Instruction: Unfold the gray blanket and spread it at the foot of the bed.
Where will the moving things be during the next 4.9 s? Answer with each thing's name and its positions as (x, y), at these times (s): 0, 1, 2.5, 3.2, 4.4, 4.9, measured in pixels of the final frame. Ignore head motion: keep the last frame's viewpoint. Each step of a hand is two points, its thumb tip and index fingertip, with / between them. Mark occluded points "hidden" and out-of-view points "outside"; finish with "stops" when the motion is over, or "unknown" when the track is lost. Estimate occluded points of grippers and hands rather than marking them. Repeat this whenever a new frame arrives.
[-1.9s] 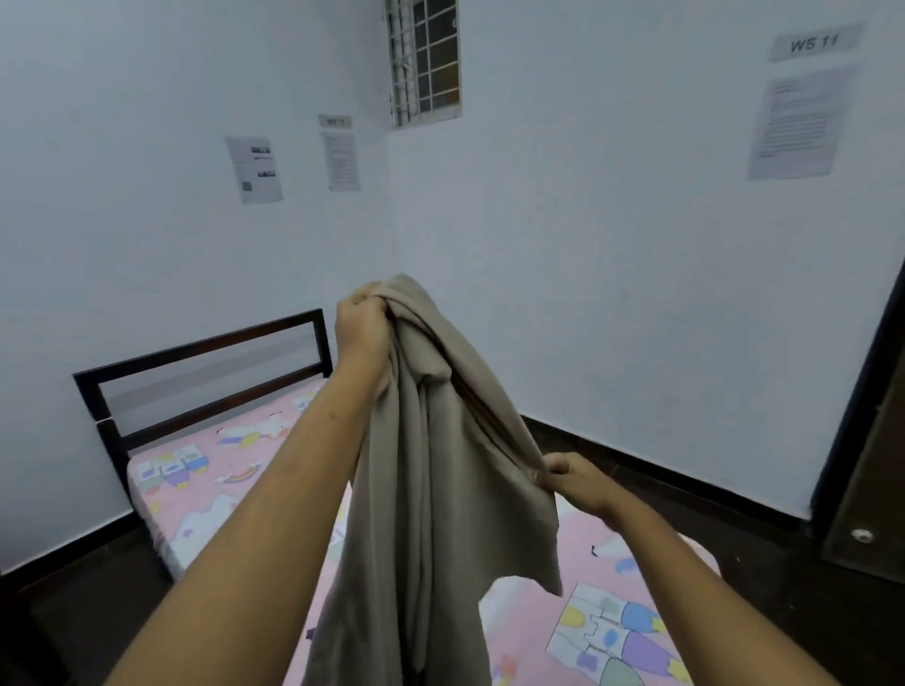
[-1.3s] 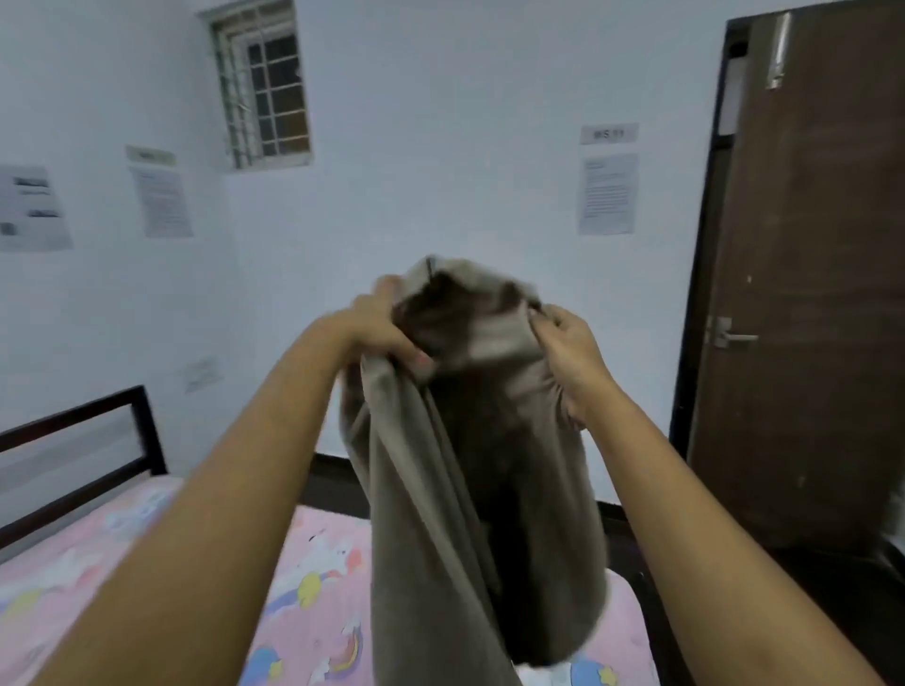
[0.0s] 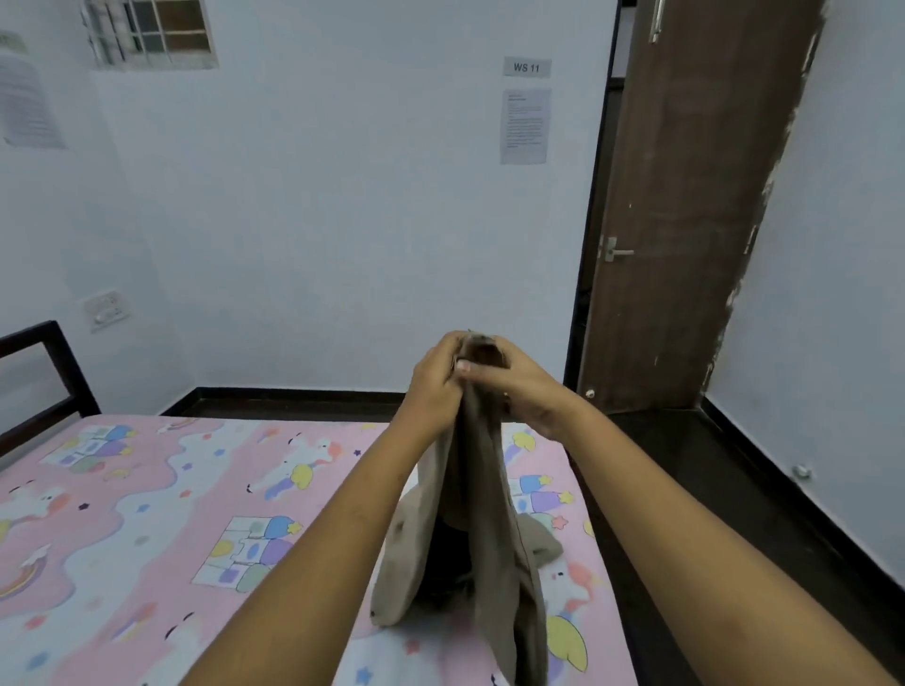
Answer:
gray striped blanket: (467, 516) (442, 520) (471, 592) (432, 163) (460, 556) (469, 264)
left hand: (458, 362)/(482, 343) (475, 401)/(441, 317) (351, 546)/(358, 534) outside (381, 636)/(387, 628) (414, 111)/(419, 122)
right hand: (456, 364)/(458, 354) (461, 326)/(456, 341) (566, 581)/(578, 559) outside (567, 685)/(574, 660) (551, 96)/(544, 88)

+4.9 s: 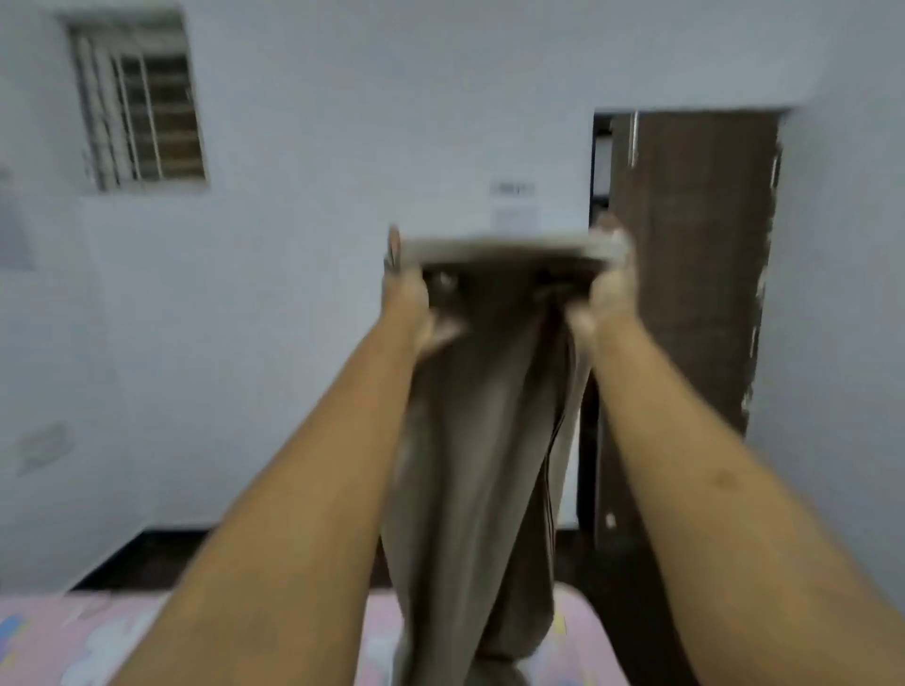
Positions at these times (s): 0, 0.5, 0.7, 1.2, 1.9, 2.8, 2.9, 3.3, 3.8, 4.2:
gray striped blanket: (488, 438) (447, 364) (498, 576) outside outside outside outside outside outside outside
left hand: (411, 249)/(416, 260) (368, 323)/(372, 308) (364, 537)/(377, 514) outside outside outside outside outside outside outside
right hand: (585, 229)/(573, 220) (626, 304)/(596, 284) (636, 539)/(604, 519) outside outside outside outside outside outside outside

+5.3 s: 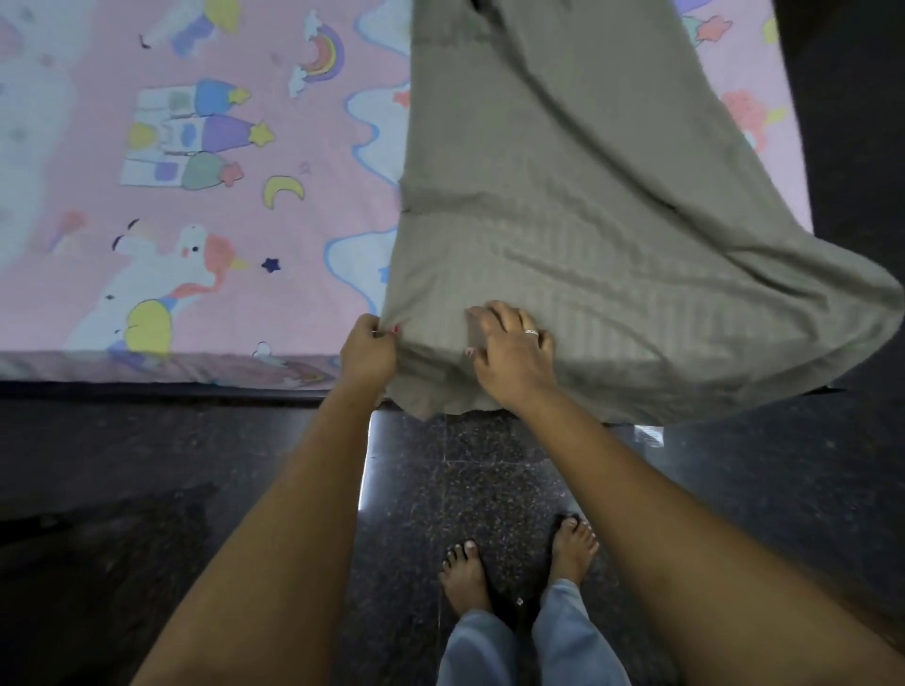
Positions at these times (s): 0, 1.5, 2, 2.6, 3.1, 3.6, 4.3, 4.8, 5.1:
gray striped blanket: (587, 191) (638, 138) (618, 129) (616, 88) (622, 23) outside outside outside outside
left hand: (390, 327)/(390, 332) (742, 287)/(693, 262) (690, 238)/(650, 208) (693, 124)/(636, 146) (693, 21)/(648, 39) outside outside outside outside
right hand: (472, 345)/(473, 305) (804, 271)/(782, 248) (732, 182)/(724, 159) (768, 76)/(755, 87) outside outside outside outside outside

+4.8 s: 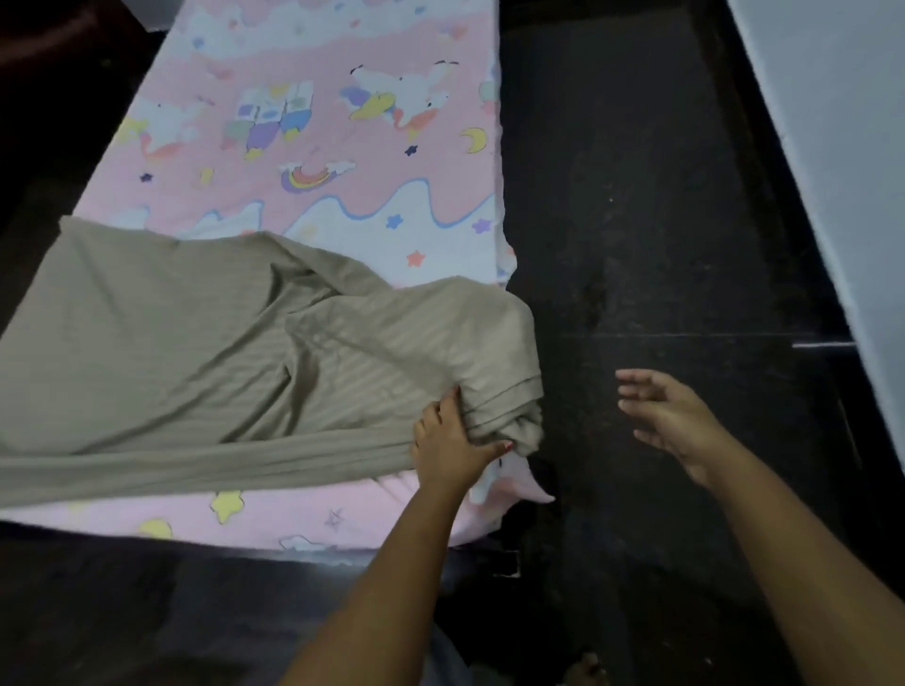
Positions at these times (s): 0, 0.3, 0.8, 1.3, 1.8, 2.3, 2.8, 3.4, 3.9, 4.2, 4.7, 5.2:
gray striped blanket: (276, 361) (267, 347) (276, 333) (291, 329) (335, 315) (359, 290) (332, 267) (334, 262) (340, 262) (335, 282) (330, 318) (326, 335)
left hand: (519, 438)/(454, 385) (462, 429)/(447, 402) (424, 409)/(428, 403) (406, 327)/(424, 354) (446, 347)/(446, 384) (474, 303)/(446, 307) (473, 211)/(443, 214) (476, 205)/(448, 205) (447, 343)/(428, 361) (450, 420)/(455, 470) (491, 501)/(477, 509) (597, 566)/(595, 579)
right hand: (615, 406)/(608, 379) (499, 345)/(500, 292) (400, 401)/(375, 376) (438, 349)/(443, 335) (506, 228)/(494, 239) (524, 156)/(527, 168) (457, 201)/(470, 212) (466, 174)/(481, 179) (499, 179)/(479, 158) (491, 294)/(452, 269) (474, 431)/(433, 414) (507, 455)/(448, 442)

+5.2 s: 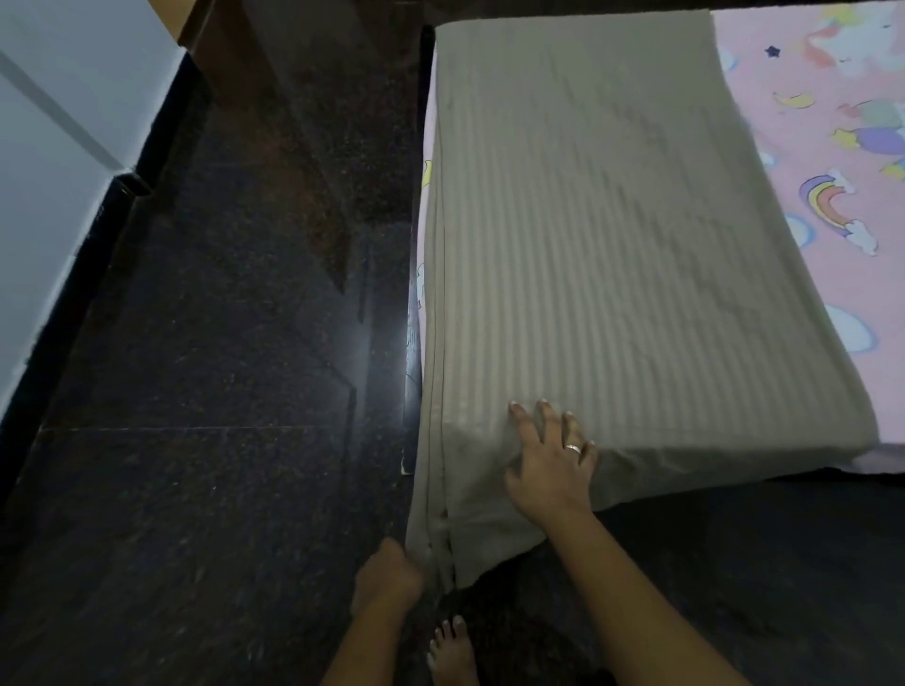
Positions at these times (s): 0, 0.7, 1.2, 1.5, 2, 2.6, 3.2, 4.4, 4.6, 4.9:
gray striped blanket: (615, 255) (625, 256) (688, 260) (696, 254) (676, 237) (620, 231) (613, 215) (616, 212) (614, 199) (600, 190)
left hand: (413, 559)/(401, 557) (639, 458)/(637, 449) (845, 442)/(839, 426) (825, 461)/(823, 443) (574, 395)/(550, 387) (477, 395)/(463, 406) (459, 408)/(461, 431) (465, 244)/(441, 221) (464, 216)/(440, 215) (451, 200)/(444, 192)
right hand: (511, 460)/(519, 397) (854, 438)/(887, 422) (901, 412)/(901, 428) (904, 427)/outside (755, 383)/(757, 358) (488, 368)/(485, 337) (462, 394)/(464, 359) (466, 276)/(482, 265) (437, 288)/(453, 258) (447, 255)/(470, 236)

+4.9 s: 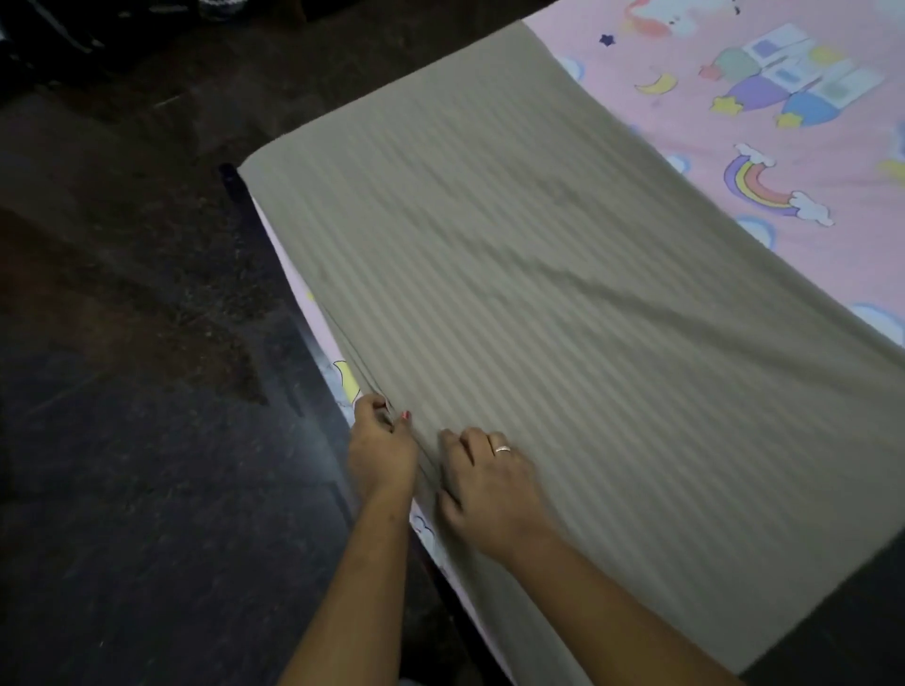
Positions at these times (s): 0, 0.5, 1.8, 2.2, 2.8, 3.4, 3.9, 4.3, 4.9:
gray striped blanket: (573, 318) (532, 314) (524, 242) (449, 182) (482, 216) (552, 278) (532, 252) (511, 226) (479, 198)
left hand: (402, 410)/(386, 402) (309, 423)/(310, 421) (269, 151)/(261, 183) (208, 201)/(218, 222) (413, 100)/(423, 74) (553, 100)/(567, 80) (532, 54)/(520, 39) (504, 8)/outside (462, 40)/(478, 35)
right hand: (445, 495)/(451, 443) (413, 469)/(411, 430) (355, 189)/(384, 175) (292, 139)/(328, 135) (518, 167)/(561, 173) (477, 106)/(514, 102) (494, 109)/(531, 100) (455, 76)/(490, 69) (343, 68)/(365, 65)

